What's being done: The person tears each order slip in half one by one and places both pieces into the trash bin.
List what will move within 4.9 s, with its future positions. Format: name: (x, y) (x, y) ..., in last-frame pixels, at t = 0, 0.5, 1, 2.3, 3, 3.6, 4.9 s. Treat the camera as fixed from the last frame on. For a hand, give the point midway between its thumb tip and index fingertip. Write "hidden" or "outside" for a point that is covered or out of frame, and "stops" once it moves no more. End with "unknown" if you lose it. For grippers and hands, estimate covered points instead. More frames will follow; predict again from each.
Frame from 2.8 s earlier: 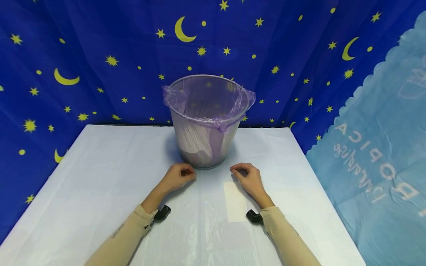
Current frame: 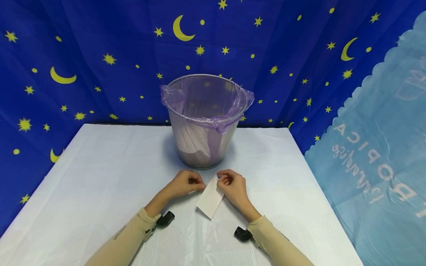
white paper order slip: (212, 197) (212, 194) (209, 192) (206, 193) (204, 198) (205, 197) (205, 162)
left hand: (202, 187) (203, 184) (203, 191) (203, 184) (204, 188) (204, 187) (207, 155)
right hand: (217, 178) (219, 176) (220, 175) (208, 184) (206, 189) (206, 187) (209, 155)

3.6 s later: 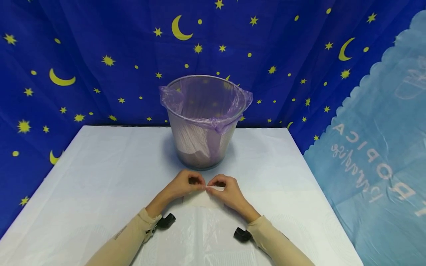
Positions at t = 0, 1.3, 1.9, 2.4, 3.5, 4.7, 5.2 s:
white paper order slip: (204, 197) (205, 163) (206, 151) (210, 130) (212, 91) stops
left hand: (204, 188) (206, 155) (208, 141) (210, 118) (212, 76) (209, 72) (209, 77)
right hand: (205, 188) (208, 156) (211, 141) (213, 118) (214, 77) (211, 72) (213, 73)

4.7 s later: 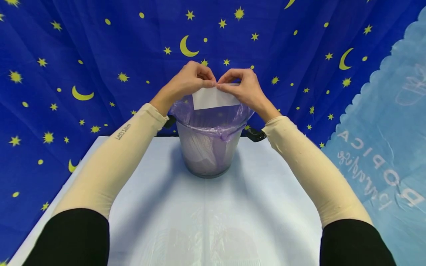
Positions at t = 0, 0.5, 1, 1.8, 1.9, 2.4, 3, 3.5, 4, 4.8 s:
white paper order slip: (216, 98) (216, 98) (205, 108) (193, 109) (193, 110) hidden hidden hidden hidden hidden
white paper slip half: hidden hidden (227, 106) (241, 105) (241, 104) hidden hidden hidden hidden hidden
left hand: (214, 84) (214, 89) (212, 96) (199, 99) (199, 99) (191, 99) (164, 96) (162, 111) (168, 135) (170, 157)
right hand: (216, 84) (218, 85) (216, 88) (231, 94) (229, 94) (233, 97) (263, 102) (260, 122) (254, 147) (248, 164)

